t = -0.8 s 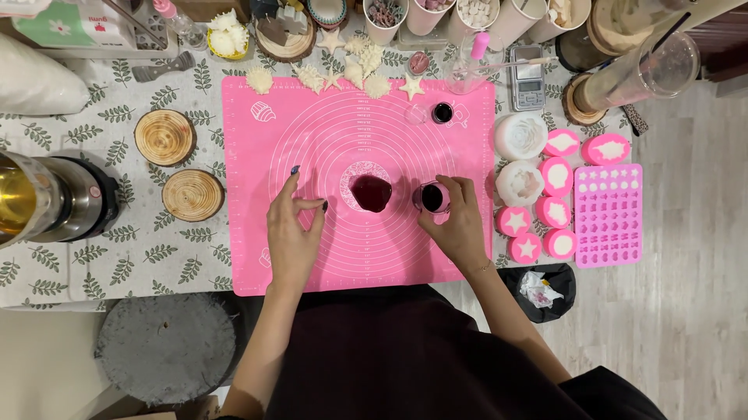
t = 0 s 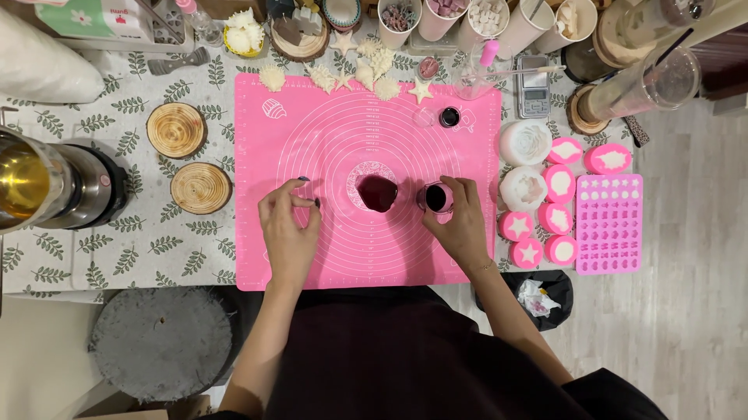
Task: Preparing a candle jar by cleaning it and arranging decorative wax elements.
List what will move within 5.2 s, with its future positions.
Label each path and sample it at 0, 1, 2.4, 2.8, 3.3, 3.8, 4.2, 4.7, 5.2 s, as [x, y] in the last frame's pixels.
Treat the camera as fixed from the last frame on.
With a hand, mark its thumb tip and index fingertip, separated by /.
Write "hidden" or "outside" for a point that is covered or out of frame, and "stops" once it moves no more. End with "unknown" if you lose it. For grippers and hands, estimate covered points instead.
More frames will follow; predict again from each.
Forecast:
small glass of dark liquid: [435, 197] [444, 190] [435, 190] [436, 190] [437, 191] [390, 186] [220, 187] [160, 186] [167, 188]
left hand: [316, 210]/[302, 180] [323, 201]/[298, 167] [337, 201]/[310, 165] [334, 205]/[306, 166] [341, 205]/[337, 182] [229, 221]/[162, 222] [184, 249]/[139, 230] [128, 261]/[88, 233] [180, 247]/[180, 236]
right hand: [429, 210]/[443, 178] [435, 200]/[453, 169] [427, 200]/[442, 168] [428, 201]/[443, 169] [432, 202]/[445, 169] [377, 202]/[391, 161] [207, 203]/[211, 160] [138, 208]/[141, 167] [289, 235]/[296, 224]

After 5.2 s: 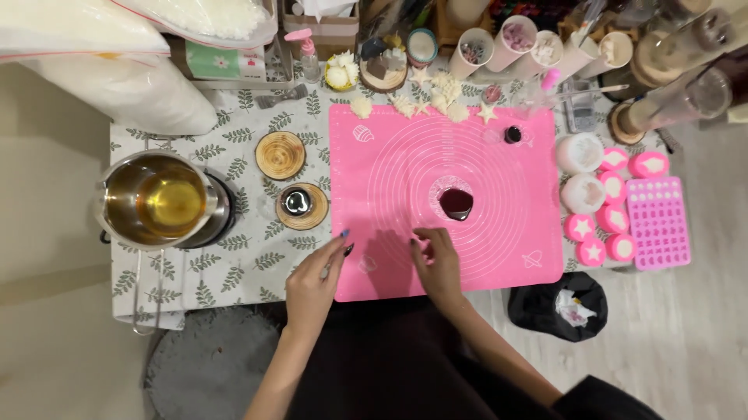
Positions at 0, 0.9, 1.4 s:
left hand: [340, 251]/[340, 241] [391, 256]/[397, 260] [435, 170]/[409, 119]
right hand: [414, 242]/[417, 232] [501, 233]/[484, 251] [502, 108]/[481, 119]

